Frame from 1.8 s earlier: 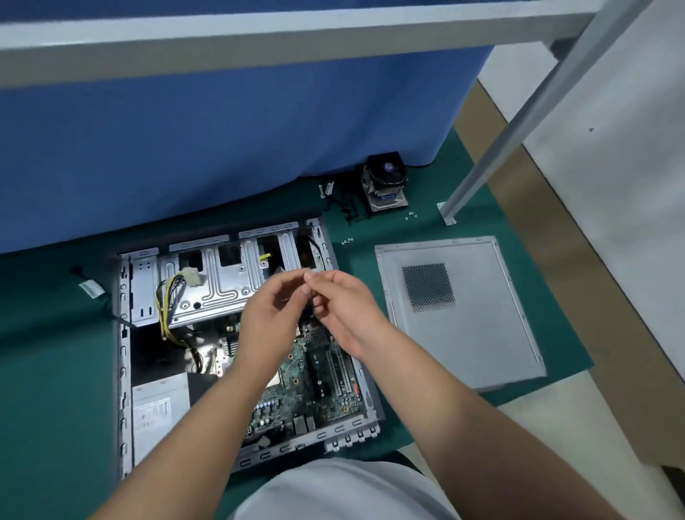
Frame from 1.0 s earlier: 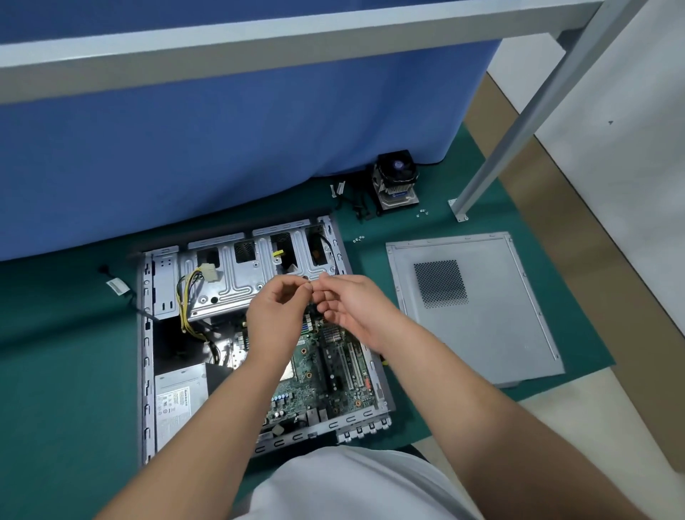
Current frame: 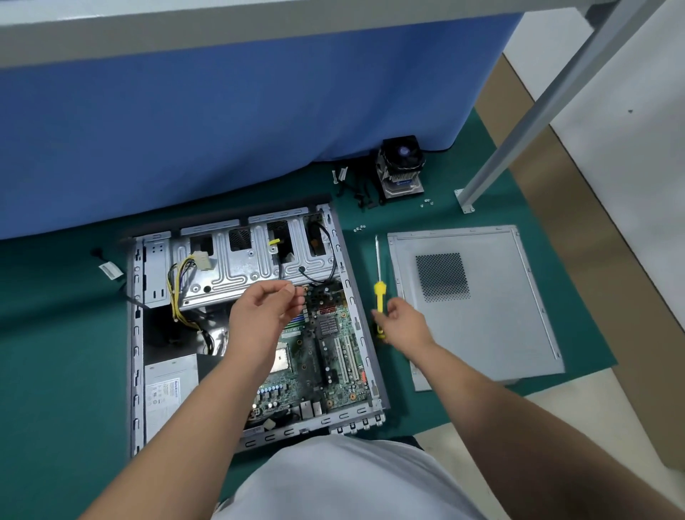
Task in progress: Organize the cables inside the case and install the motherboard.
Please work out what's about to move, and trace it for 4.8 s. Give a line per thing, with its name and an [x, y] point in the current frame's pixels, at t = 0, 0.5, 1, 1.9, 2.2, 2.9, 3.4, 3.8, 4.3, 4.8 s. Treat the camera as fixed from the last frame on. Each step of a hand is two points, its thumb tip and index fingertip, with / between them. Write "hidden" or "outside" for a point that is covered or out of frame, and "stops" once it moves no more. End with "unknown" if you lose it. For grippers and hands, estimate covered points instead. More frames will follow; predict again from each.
yellow and green screwdriver: [380, 289] [320, 302] [287, 304] [305, 315] [316, 322] [301, 324] [307, 324] [287, 316] [221, 328] [207, 331]
small silver screw: [294, 287] [248, 294] [208, 317] [233, 321] [252, 325] [248, 329] [245, 328] [232, 335] [202, 352] hidden
left hand: [288, 293]/[290, 288] [242, 291]/[240, 286] [203, 317]/[216, 301] [234, 326]/[229, 321] [248, 333]/[255, 323] [247, 337]/[258, 327] [251, 335]/[261, 323] [221, 351]/[226, 333] [170, 341]/[177, 308] [167, 344]/[177, 308]
right hand: [375, 312]/[383, 318] [346, 309]/[338, 300] [329, 300]/[328, 283] [346, 311]/[346, 301] [356, 318]/[354, 306] [342, 322]/[342, 302] [345, 315]/[347, 312] [317, 302]/[322, 289] [223, 321]/[227, 293] [206, 327]/[209, 297]

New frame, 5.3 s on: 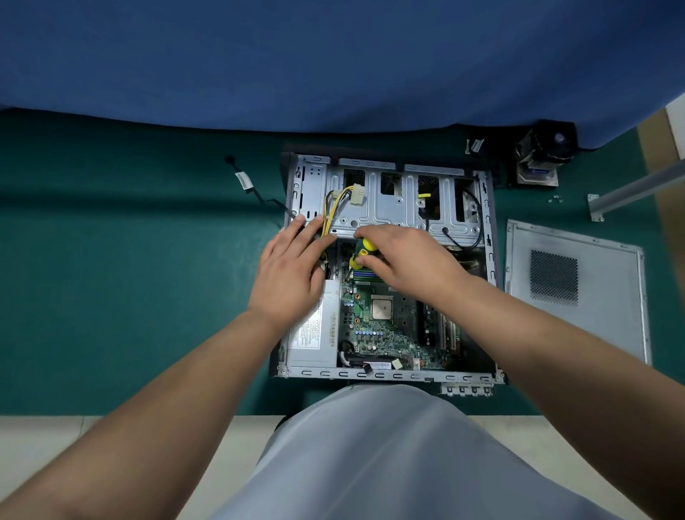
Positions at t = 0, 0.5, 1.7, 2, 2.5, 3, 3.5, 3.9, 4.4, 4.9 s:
right hand: [358, 256]/[357, 229] [347, 253]/[366, 236] [346, 246]/[359, 243] [349, 234]/[365, 233] [352, 232]/[368, 236] [344, 241]/[368, 238] [342, 245]/[369, 232] [347, 237]/[371, 232] [350, 254]/[356, 241] [362, 254]/[357, 248]

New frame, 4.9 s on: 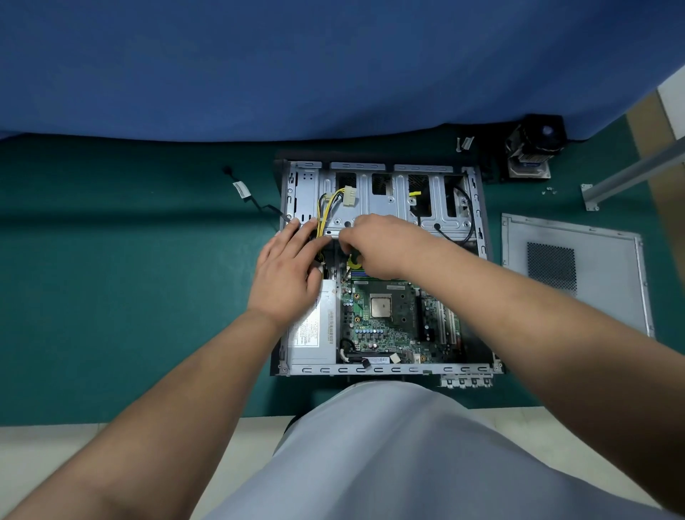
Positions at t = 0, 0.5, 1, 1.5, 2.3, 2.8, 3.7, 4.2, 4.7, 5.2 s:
yellow and green screwdriver: [354, 262] [351, 264] [353, 266] [350, 257] [349, 251] [361, 250] [508, 232] [521, 209] [485, 198] [490, 202]
left hand: [311, 266]/[323, 236] [311, 266]/[323, 236] [310, 265]/[324, 235] [310, 266]/[323, 236] [310, 266]/[325, 236] [311, 266]/[326, 236] [512, 212]/[515, 226] [453, 199]/[456, 170] [443, 205]/[448, 176] [445, 203]/[449, 174]
right hand: [355, 253]/[350, 247] [339, 243]/[359, 246] [331, 252]/[358, 240] [349, 257]/[348, 242] [344, 256]/[350, 232] [341, 242]/[377, 252] [490, 258]/[492, 253] [508, 219]/[505, 224] [479, 204]/[477, 203] [484, 207]/[483, 209]

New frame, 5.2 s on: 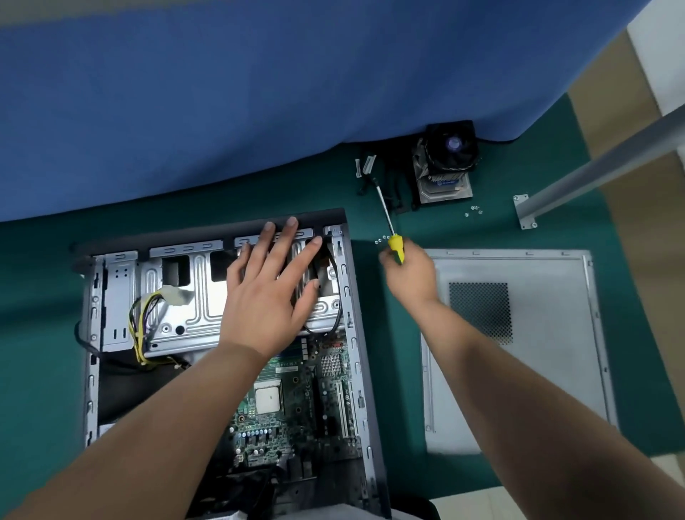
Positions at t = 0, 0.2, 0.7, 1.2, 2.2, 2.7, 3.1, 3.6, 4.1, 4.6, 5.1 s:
yellow and green screwdriver: [396, 243] [404, 262] [322, 387] [243, 414] [235, 402] [224, 416] [239, 411] [226, 457] [217, 475] [228, 491] [215, 489]
small silver screw: hidden hidden [276, 394] [196, 421] [140, 396] [155, 394] [143, 407] [156, 479] [162, 499] outside [174, 517]
black power cable: [199, 491] [199, 491] [199, 491] [199, 491] [199, 491] [199, 491] [199, 491] [199, 491] [198, 505] [184, 470] [197, 449]
left hand: [310, 279]/[312, 239] [313, 281]/[312, 242] [265, 409]/[267, 394] [186, 420]/[187, 421] [141, 407]/[147, 391] [152, 409]/[179, 390] [145, 404]/[171, 397] [144, 442]/[163, 418] outside [153, 462]/[166, 454] [181, 403]/[190, 397]
right hand: [388, 252]/[390, 252] [376, 276]/[378, 278] [271, 393]/[273, 399] [197, 431]/[198, 419] [279, 415]/[292, 380] [266, 425]/[276, 387] [284, 421]/[299, 385] [259, 448]/[265, 418] [240, 464]/[247, 430] [251, 478]/[257, 442] [231, 478]/[232, 440]

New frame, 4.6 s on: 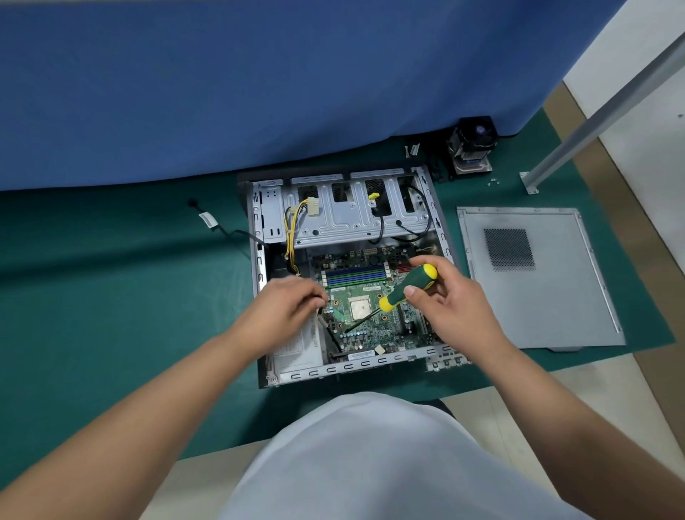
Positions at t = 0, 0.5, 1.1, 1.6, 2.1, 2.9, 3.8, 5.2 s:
yellow and green screwdriver: [387, 303] [368, 317] [355, 324] [350, 329] [342, 324] [338, 335] [334, 336] [331, 339]
left hand: [321, 302]/[325, 302] [327, 274]/[327, 277] [325, 273]/[324, 274] [325, 272]/[324, 273] [319, 286]/[319, 266] [342, 355]/[334, 320] [348, 360]/[335, 328] [337, 355]/[332, 338]
right hand: [406, 289]/[409, 264] [380, 308]/[379, 282] [367, 317]/[361, 286] [358, 326]/[350, 294] [334, 336]/[343, 316] [318, 337]/[334, 320] [308, 341]/[337, 325] [327, 344]/[322, 316]

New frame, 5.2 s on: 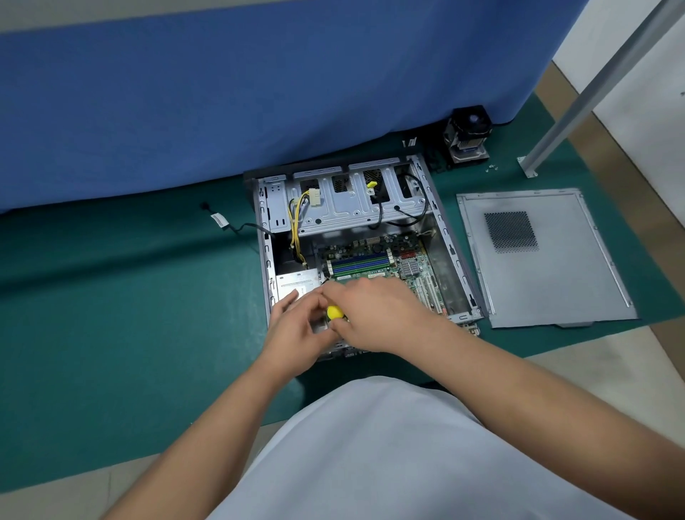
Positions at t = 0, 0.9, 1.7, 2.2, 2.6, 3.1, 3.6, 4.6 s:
yellow and green screwdriver: [335, 313] [456, 220] [456, 176] [435, 184] [469, 172] [451, 186] [419, 210] [403, 219]
small silver screw: hidden hidden hidden hidden hidden [427, 207] [397, 227] [341, 231]
left hand: [341, 327]/[336, 314] [418, 207]/[429, 203] [390, 184]/[381, 161] [387, 188]/[381, 163] [394, 185]/[383, 163] [423, 213]/[424, 205] [389, 224]/[389, 225] [341, 233]/[349, 228]
right hand: [331, 316]/[326, 291] [462, 236]/[476, 240] [448, 184]/[449, 187] [438, 190]/[438, 192] [455, 187]/[456, 186] [426, 208]/[429, 205] [400, 232]/[401, 232] [439, 211]/[436, 199]

